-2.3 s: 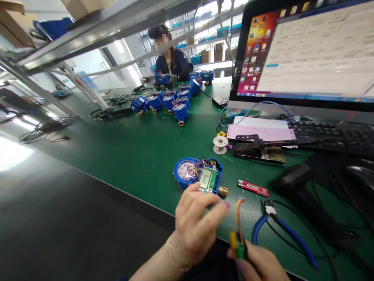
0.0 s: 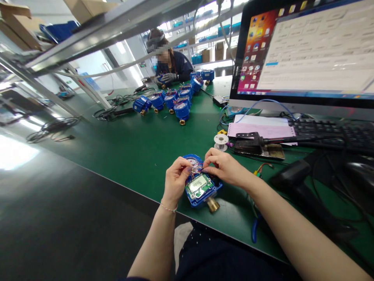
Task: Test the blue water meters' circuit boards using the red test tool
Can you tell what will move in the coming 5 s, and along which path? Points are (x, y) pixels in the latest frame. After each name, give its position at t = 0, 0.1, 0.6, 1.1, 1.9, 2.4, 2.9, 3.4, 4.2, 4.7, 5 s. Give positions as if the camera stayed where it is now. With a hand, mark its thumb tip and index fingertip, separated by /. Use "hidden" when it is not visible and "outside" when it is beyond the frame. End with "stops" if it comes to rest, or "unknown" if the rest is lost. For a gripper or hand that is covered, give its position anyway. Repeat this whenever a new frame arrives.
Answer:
red lighter-shaped test tool: (249, 180) (249, 180) (249, 180) (249, 180) (243, 175) (235, 176) (227, 172) (224, 176) stops
left hand: (193, 166)/(192, 171) (193, 166)/(192, 171) (198, 174)/(198, 177) (199, 174)/(200, 176) (202, 174)/(203, 176) (205, 174)/(205, 176) (209, 177)/(207, 179) stops
right hand: (203, 169)/(204, 171) (204, 168)/(204, 171) (203, 169)/(202, 171) (257, 165)/(253, 166) (235, 158)/(240, 168) (235, 173)/(232, 170) (225, 178)/(235, 185) (220, 165)/(231, 183) stops

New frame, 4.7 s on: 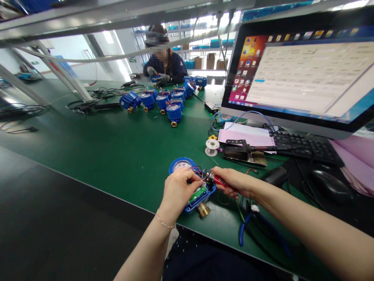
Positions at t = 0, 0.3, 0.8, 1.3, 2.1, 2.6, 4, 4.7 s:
red lighter-shaped test tool: (219, 180) (219, 180) (219, 178) (218, 178) (218, 176) (219, 176) (219, 178) (220, 157)
left hand: (199, 181)/(199, 185) (199, 182)/(199, 185) (199, 182)/(199, 185) (199, 181)/(198, 185) (198, 181)/(198, 185) (197, 181)/(198, 185) (198, 182)/(198, 184) (196, 172)/(193, 174)
right hand: (211, 171)/(222, 187) (210, 170)/(222, 187) (210, 169)/(221, 185) (210, 168)/(220, 183) (209, 164)/(220, 182) (210, 165)/(221, 182) (210, 170)/(222, 184) (206, 165)/(205, 164)

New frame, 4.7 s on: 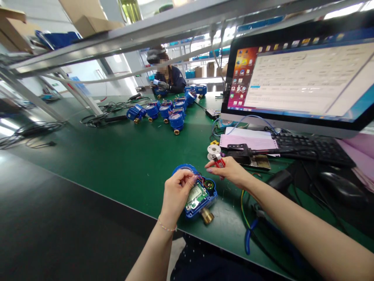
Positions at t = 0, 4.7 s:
red lighter-shaped test tool: (219, 162) (218, 175)
right hand: (206, 170)/(207, 169) (305, 146)/(298, 142)

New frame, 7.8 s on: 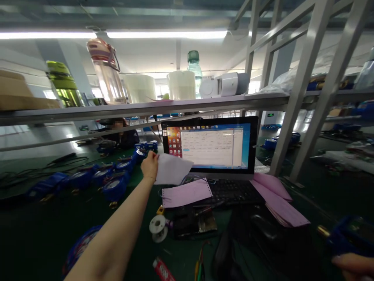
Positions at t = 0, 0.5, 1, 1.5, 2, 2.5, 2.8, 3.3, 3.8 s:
white paper record sheet: (172, 169) (158, 234) outside outside outside outside outside stops

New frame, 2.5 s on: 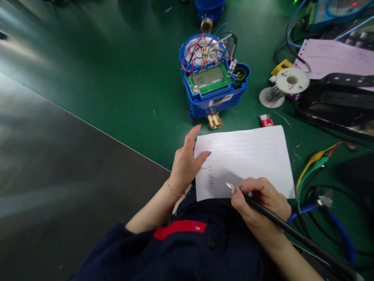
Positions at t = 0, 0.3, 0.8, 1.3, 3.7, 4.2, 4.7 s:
white paper record sheet: (244, 164) (242, 164) (241, 163) (242, 162) (313, 206) outside (366, 56)
black pen: (286, 228) (263, 194) (265, 193) (263, 193) outside hidden hidden
left hand: (208, 152)/(198, 127) (206, 154)/(199, 131) (205, 153)/(200, 132) (205, 153)/(200, 132) (273, 192)/(253, 161) (366, 16)/(364, 10) (336, 34)/(320, 36)
right hand: (232, 185)/(241, 193) (225, 170)/(232, 178) (227, 167)/(232, 179) (225, 168)/(230, 179) outside unknown

